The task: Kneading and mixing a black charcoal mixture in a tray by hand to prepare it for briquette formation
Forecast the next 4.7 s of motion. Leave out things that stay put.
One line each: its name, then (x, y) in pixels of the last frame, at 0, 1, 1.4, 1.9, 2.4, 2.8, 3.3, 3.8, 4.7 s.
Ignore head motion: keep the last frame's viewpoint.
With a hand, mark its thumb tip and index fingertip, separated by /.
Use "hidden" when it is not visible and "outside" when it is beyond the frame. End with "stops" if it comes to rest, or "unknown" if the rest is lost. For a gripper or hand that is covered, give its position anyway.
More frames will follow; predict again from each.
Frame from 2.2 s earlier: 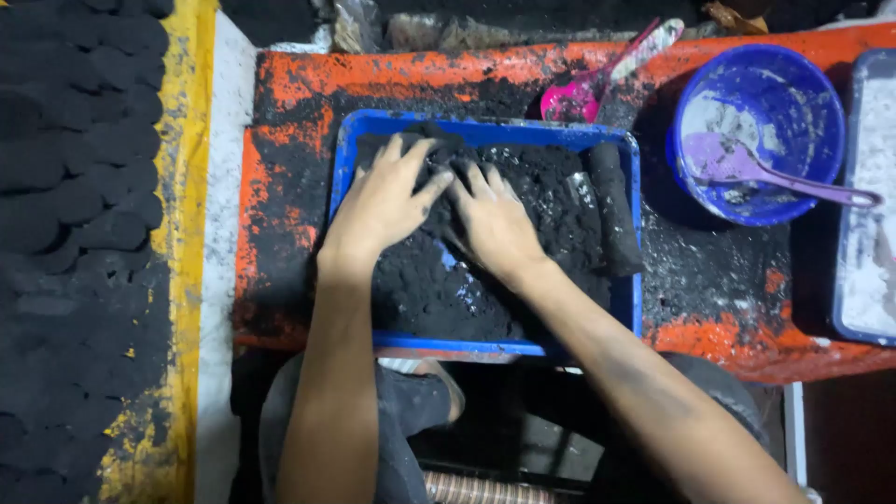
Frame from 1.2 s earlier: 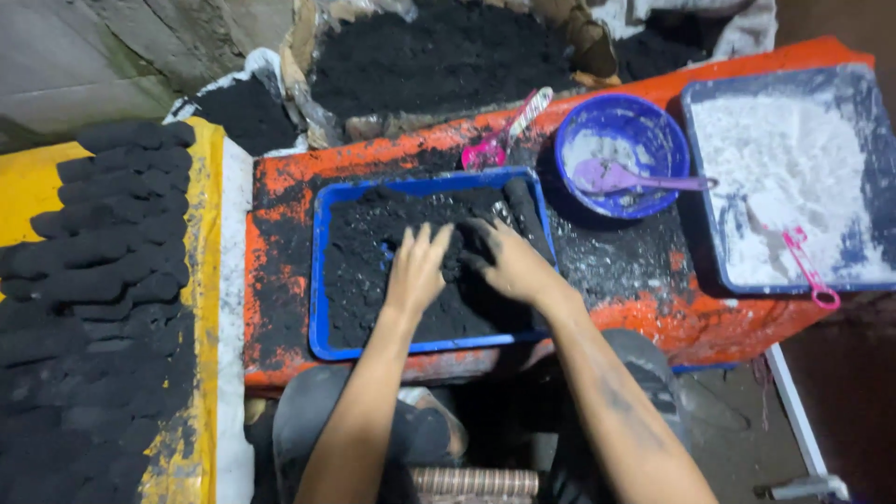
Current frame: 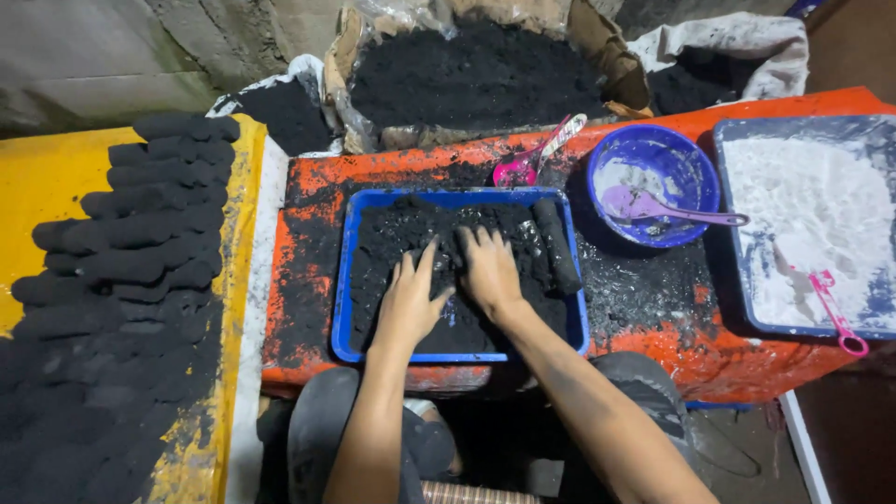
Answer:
left hand: (452, 290)/(433, 241) (439, 279)/(418, 240) (438, 277)/(430, 239) (443, 281)/(441, 243) (426, 254)/(425, 259) (427, 249)/(422, 239) (424, 239)/(424, 252) (438, 239)/(431, 252) (449, 248)/(431, 236)
right hand: (464, 275)/(463, 227) (471, 274)/(466, 265) (461, 284)/(456, 258) (461, 282)/(461, 281) (476, 281)/(479, 278) (464, 279)/(459, 256) (460, 279)/(454, 244) (458, 260)/(454, 244) (475, 272)/(474, 226)

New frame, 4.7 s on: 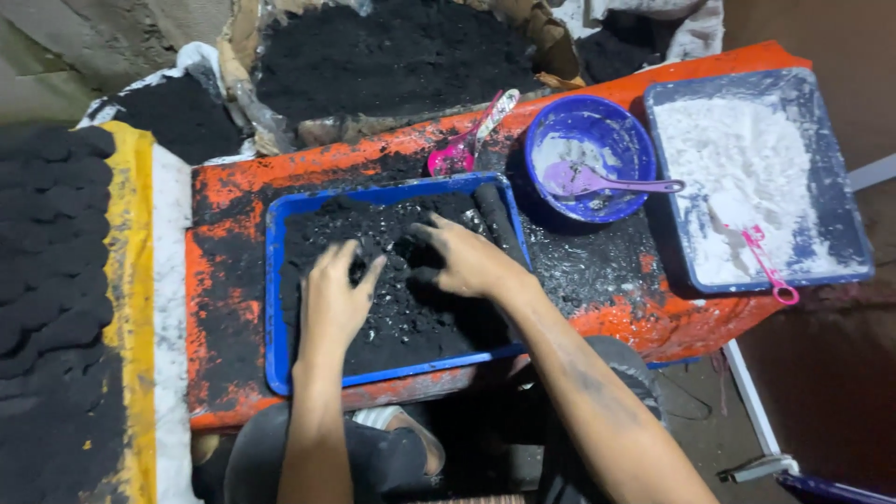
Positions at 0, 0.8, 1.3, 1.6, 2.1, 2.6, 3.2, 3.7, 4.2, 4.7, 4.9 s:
left hand: (382, 256)/(360, 244) (357, 251)/(342, 239) (349, 251)/(343, 238) (360, 252)/(354, 260) (368, 260)/(340, 236) (351, 256)/(337, 241) (368, 272)/(344, 241) (341, 249)/(329, 243) (387, 273)/(348, 242) (352, 244)/(334, 235) (366, 262)/(343, 235)
right hand: (415, 280)/(408, 227) (393, 276)/(384, 245) (414, 257)/(414, 233) (412, 265)/(412, 245) (380, 305)/(367, 244) (394, 266)/(400, 257) (383, 294)/(369, 231) (402, 266)/(410, 258) (404, 325)/(369, 233) (390, 264)/(379, 236) (442, 323)/(387, 245)

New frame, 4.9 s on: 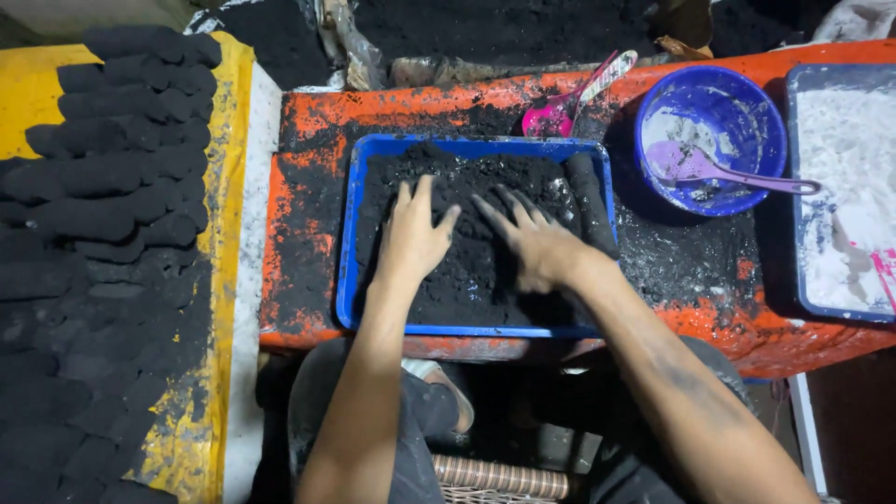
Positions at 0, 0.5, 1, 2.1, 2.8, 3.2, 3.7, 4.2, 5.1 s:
left hand: (458, 212)/(438, 180) (462, 206)/(438, 178) (460, 212)/(437, 177) (452, 216)/(445, 195) (441, 220)/(436, 208) (442, 186)/(423, 171) (447, 219)/(435, 195) (463, 207)/(444, 183) (450, 193)/(448, 175)
right hand: (522, 290)/(480, 199) (467, 220)/(476, 177) (497, 257)/(483, 185) (507, 219)/(507, 204) (482, 226)/(488, 177) (470, 252)/(449, 199) (498, 262)/(473, 198) (489, 214)/(477, 189) (479, 218)/(464, 215)

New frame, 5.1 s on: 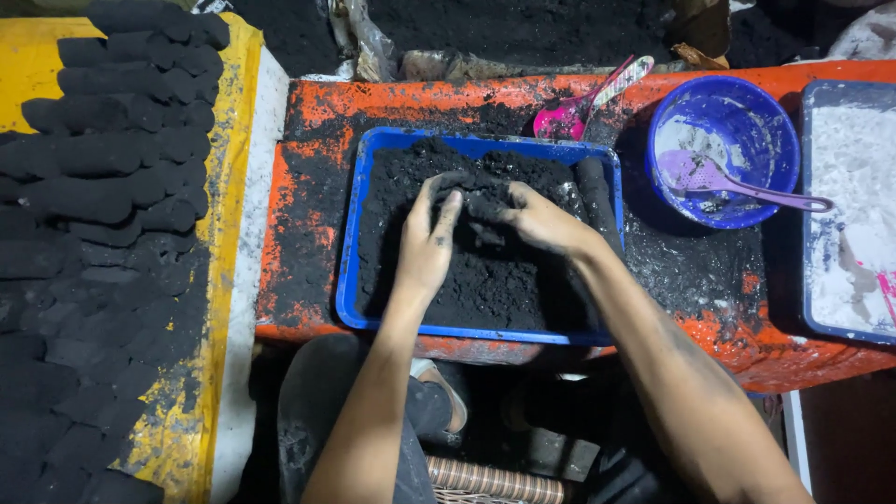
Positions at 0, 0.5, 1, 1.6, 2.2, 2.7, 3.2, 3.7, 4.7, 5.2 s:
left hand: (456, 191)/(455, 173) (473, 198)/(471, 178) (449, 186)/(454, 185) (454, 189)/(459, 186) (466, 193)/(465, 184) (458, 201)/(445, 217) (483, 304)/(452, 208) (448, 231)/(441, 187) (467, 212)/(457, 209) (453, 232)/(443, 206)
right hand: (483, 218)/(469, 214) (488, 226)/(489, 228) (512, 229)/(509, 204) (484, 230)/(480, 205) (482, 214)/(479, 189) (486, 211)/(482, 204) (524, 216)/(528, 206) (473, 232)/(469, 186) (506, 221)/(508, 216) (513, 223)/(513, 210)

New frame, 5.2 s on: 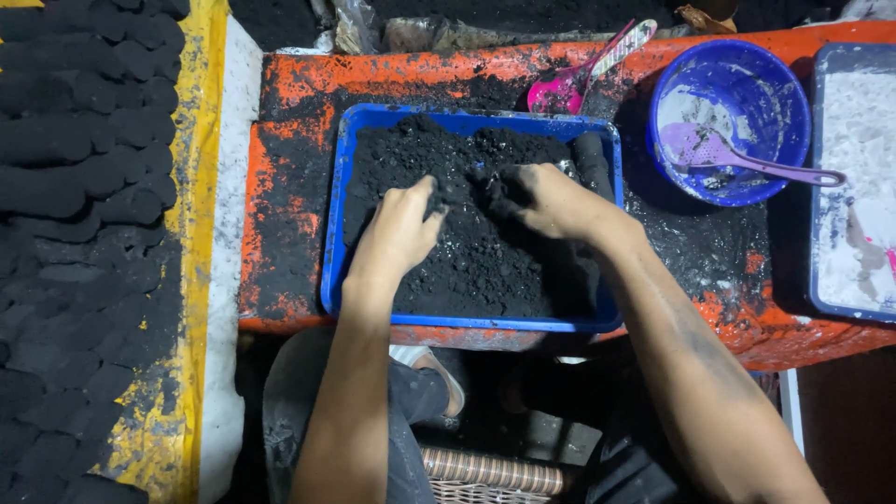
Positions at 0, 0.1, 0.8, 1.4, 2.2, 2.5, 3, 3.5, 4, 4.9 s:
left hand: (443, 217)/(432, 188) (445, 207)/(440, 199) (444, 202)/(444, 189) (439, 210)/(447, 196) (440, 200)/(443, 194) (449, 206)/(451, 183) (441, 185)/(444, 208) (447, 200)/(459, 182) (452, 205)/(435, 164) (439, 184)/(430, 183)
right hand: (508, 206)/(507, 191) (519, 201)/(519, 183) (506, 199)/(505, 187) (495, 206)/(497, 176) (491, 199)/(495, 175) (479, 201)/(469, 166) (496, 200)/(501, 181) (503, 199)/(505, 182) (470, 257)/(471, 153) (486, 202)/(498, 195)

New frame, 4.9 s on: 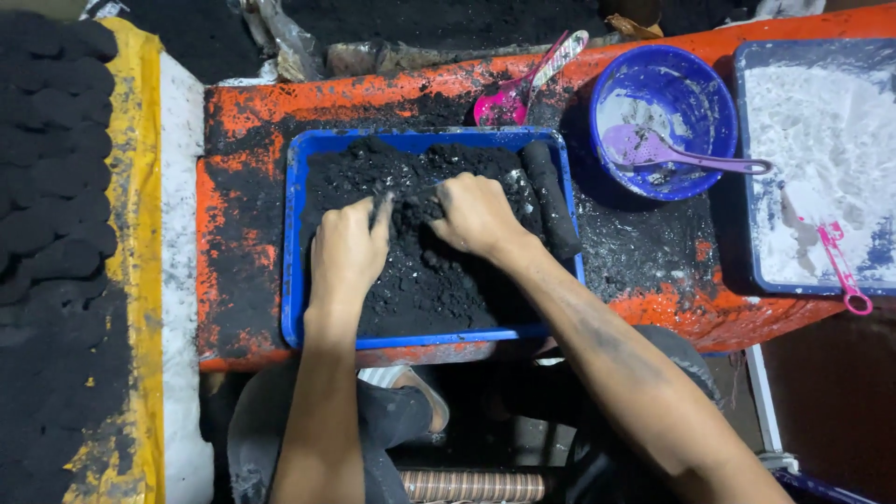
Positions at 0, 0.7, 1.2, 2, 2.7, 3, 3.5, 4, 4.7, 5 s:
left hand: (386, 208)/(379, 207) (388, 248)/(389, 204) (448, 242)/(385, 183) (394, 191)/(395, 226) (406, 212)/(399, 208) (409, 217)/(390, 188) (431, 249)/(404, 177) (403, 207)/(385, 196) (394, 201)/(383, 191) (387, 203)/(392, 175)
right hand: (439, 220)/(450, 212) (422, 245)/(425, 185) (417, 268)/(401, 190) (427, 203)/(435, 208) (433, 223)/(429, 199) (436, 234)/(427, 168) (453, 205)/(444, 195) (452, 197)/(447, 184) (455, 211)/(451, 193) (455, 211)/(444, 196)

